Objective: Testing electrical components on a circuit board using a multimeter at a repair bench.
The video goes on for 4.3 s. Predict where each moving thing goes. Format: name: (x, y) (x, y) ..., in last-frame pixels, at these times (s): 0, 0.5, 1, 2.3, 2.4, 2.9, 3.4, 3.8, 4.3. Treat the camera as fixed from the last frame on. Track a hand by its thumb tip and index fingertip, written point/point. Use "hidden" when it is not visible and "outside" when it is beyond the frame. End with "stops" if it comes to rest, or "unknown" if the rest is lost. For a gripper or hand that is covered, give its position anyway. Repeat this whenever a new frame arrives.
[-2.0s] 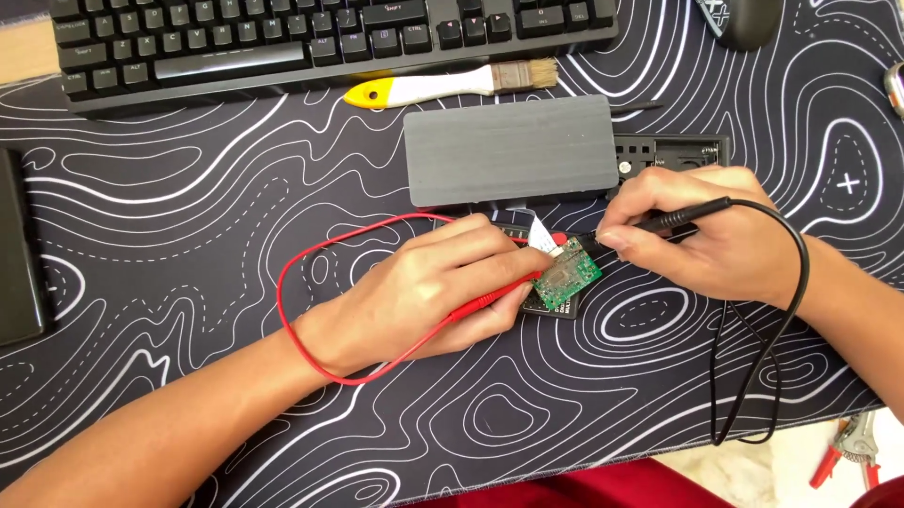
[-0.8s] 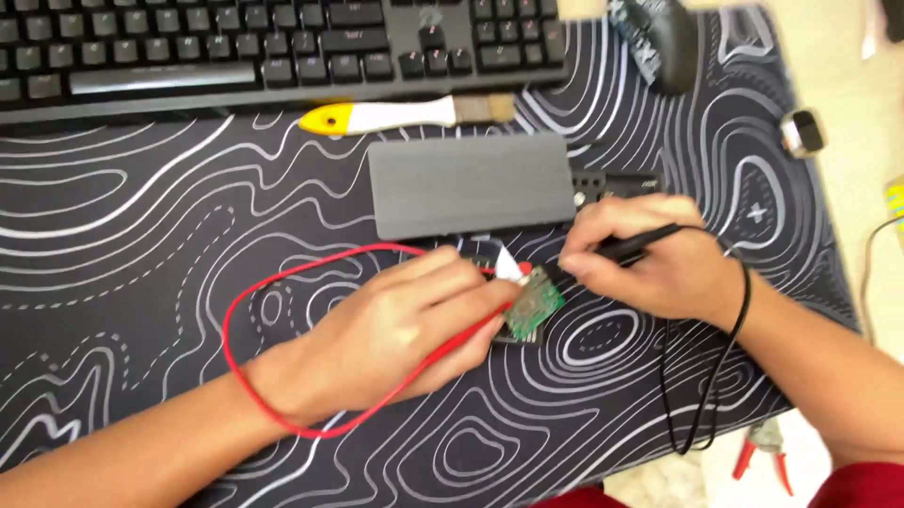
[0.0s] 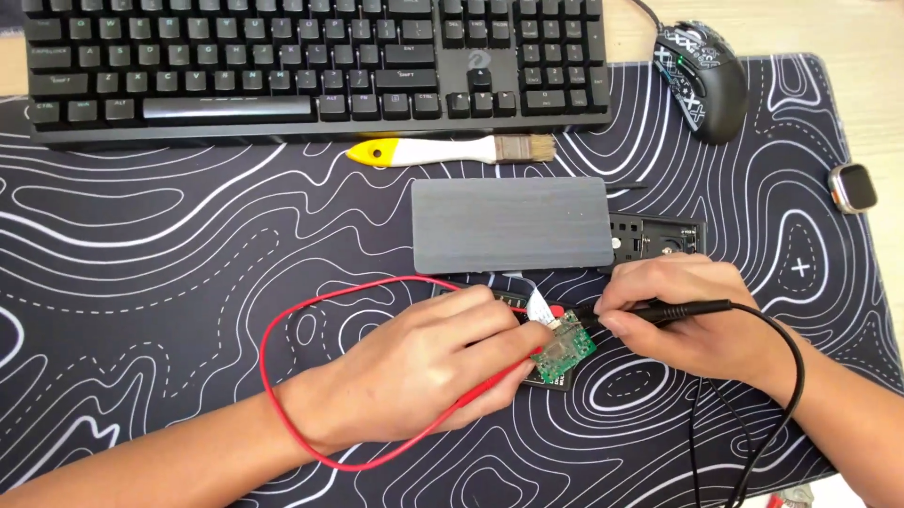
red multimeter probe: (490, 382) (493, 383) (491, 384) (486, 390) (484, 389) (482, 393) (478, 399) (478, 389) (488, 388)
black multimeter probe: (661, 313) (659, 314) (664, 312) (660, 306) (661, 306) (658, 308) (653, 309) (650, 308) (644, 304)
left hand: (531, 357)/(543, 337) (534, 359)/(548, 332) (532, 357)/(545, 333) (525, 357)/(541, 333) (522, 353)/(535, 336) (524, 355)/(536, 334) (527, 359)/(536, 340) (525, 366)/(536, 341) (531, 380)/(546, 354)

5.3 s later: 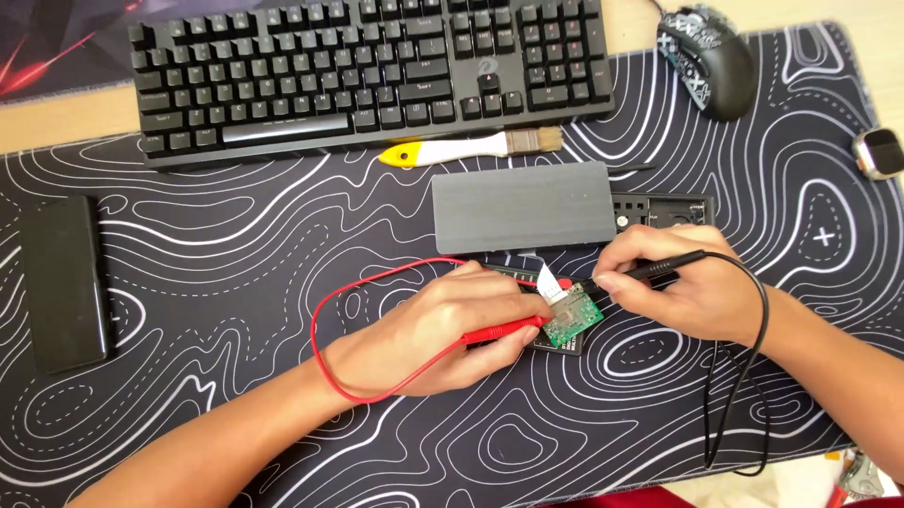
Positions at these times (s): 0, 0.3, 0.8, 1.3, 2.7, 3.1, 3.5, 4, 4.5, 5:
black multimeter probe: (650, 271) (648, 269) (650, 269) (656, 273) (659, 274) (660, 276) (788, 212) (716, 105) (710, 102) (757, 134)
black plastic back cover with battery compartment: (661, 214) (661, 214) (661, 214) (661, 214) (661, 214) (661, 214) (661, 214) (661, 214) (661, 214) (668, 244)
right hand: (600, 278)/(599, 278) (602, 275)/(601, 275) (601, 276)/(601, 276) (607, 278)/(606, 278) (608, 280)/(607, 278) (608, 280)/(607, 279) (701, 188)/(676, 219) (684, 114)/(692, 67) (676, 124)/(685, 72) (732, 114)/(725, 85)

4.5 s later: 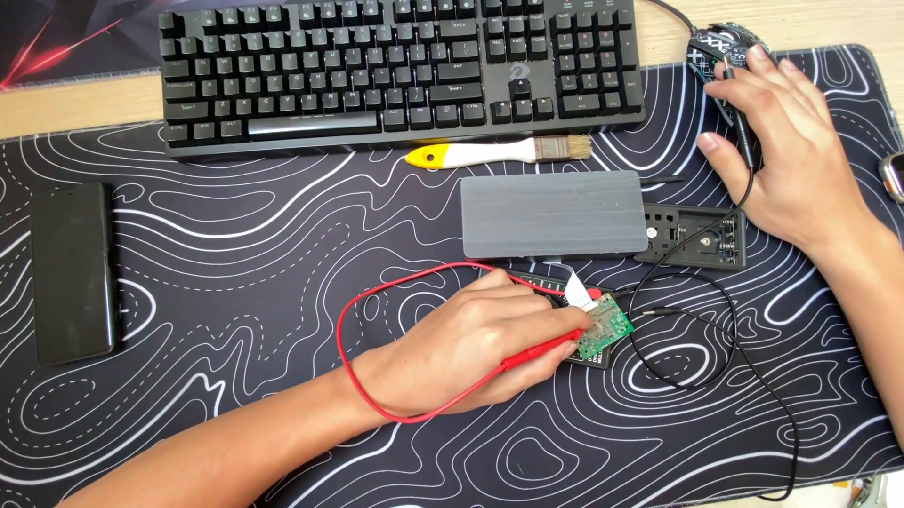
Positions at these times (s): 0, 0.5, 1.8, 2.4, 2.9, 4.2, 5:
black multimeter probe: (740, 121) (791, 154) (679, 333) stops
black plastic back cover with battery compartment: (689, 237) (698, 261) (692, 236) stops
right hand: (705, 142)/(716, 90) (766, 133)/(759, 104) (627, 348)/(622, 328) stops

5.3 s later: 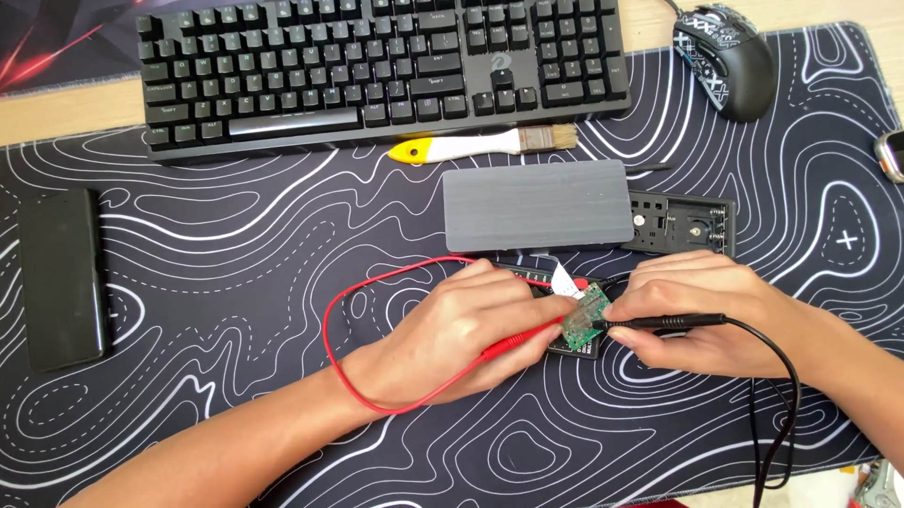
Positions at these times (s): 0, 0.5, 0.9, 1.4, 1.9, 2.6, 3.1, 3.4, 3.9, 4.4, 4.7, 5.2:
red multimeter probe: (520, 339) (516, 348) (517, 344) (520, 346) (527, 343) (531, 351) (536, 345) (539, 352) (539, 355) (533, 350) stops
black multimeter probe: (662, 323) (665, 326) (664, 323) (662, 304) (664, 306) (668, 316) (664, 317) (665, 317) (666, 317) (668, 314) (675, 297) (674, 297)
left hand: (556, 329)/(576, 309) (559, 330)/(562, 310) (560, 325)/(562, 310) (561, 327)/(576, 305) (563, 328)/(575, 310) (569, 326)/(577, 310) (571, 323)/(580, 301) (566, 317)/(579, 303) (565, 322)/(570, 310) (559, 325)/(563, 321) (555, 324)/(558, 326) (559, 326)/(569, 321)
right hand: (613, 342)/(606, 323) (611, 345)/(604, 323) (613, 345)/(603, 321) (621, 330)/(602, 311) (625, 335)/(606, 307) (619, 338)/(613, 314) (619, 338)/(612, 316) (618, 337)/(612, 316) (618, 334)/(613, 316) (621, 334)/(614, 314) (629, 317)/(620, 293) (628, 316)/(621, 293)

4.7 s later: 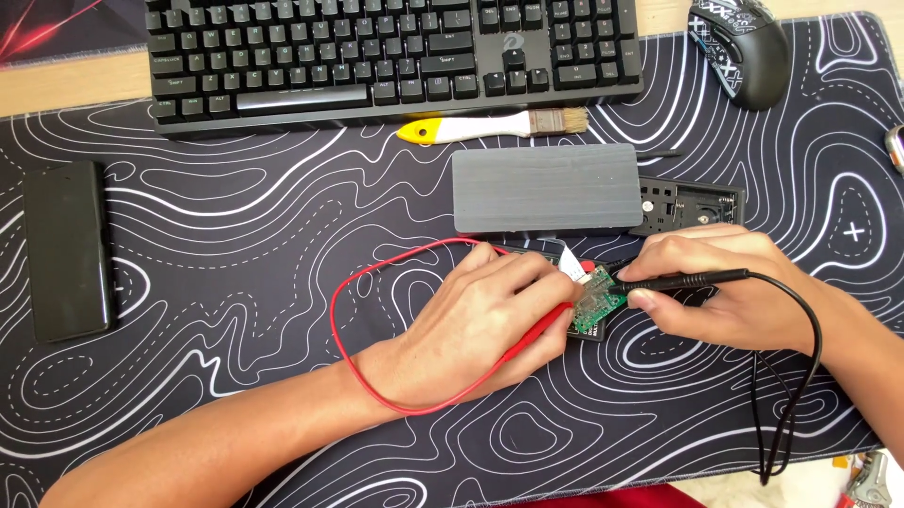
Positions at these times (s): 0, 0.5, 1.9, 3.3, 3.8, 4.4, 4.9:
black multimeter probe: (681, 282) (680, 281) (671, 290) (665, 289) (664, 290) (668, 295) (662, 290)
left hand: (562, 304)/(565, 306) (567, 307)/(576, 301) (566, 304)/(569, 300) (565, 309)/(572, 302) (564, 313)/(575, 304) (570, 323)/(589, 298) (564, 322)/(586, 301)
right hand: (634, 302)/(626, 278) (634, 299)/(627, 278) (622, 304)/(617, 278) stops

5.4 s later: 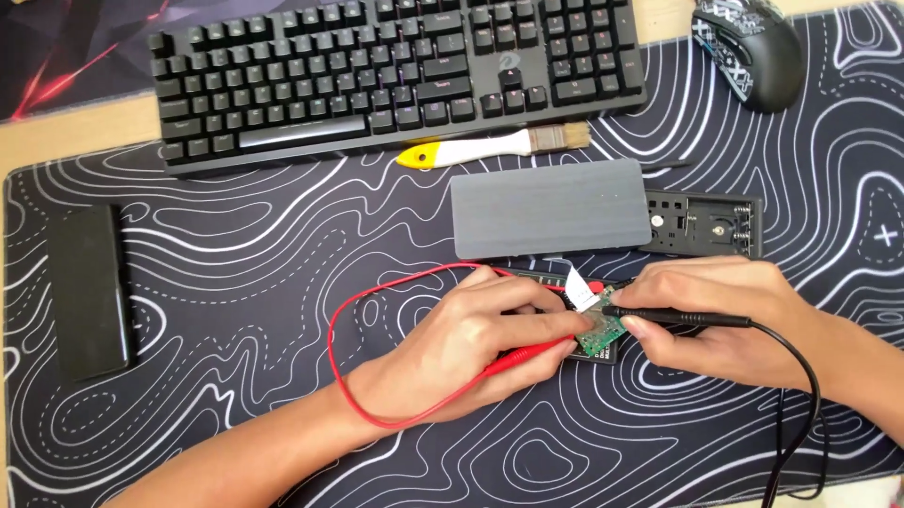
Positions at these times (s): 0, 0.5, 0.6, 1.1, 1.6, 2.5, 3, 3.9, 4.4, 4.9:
red multimeter probe: (523, 354) (524, 358) (526, 359) (533, 360) (538, 358) stops

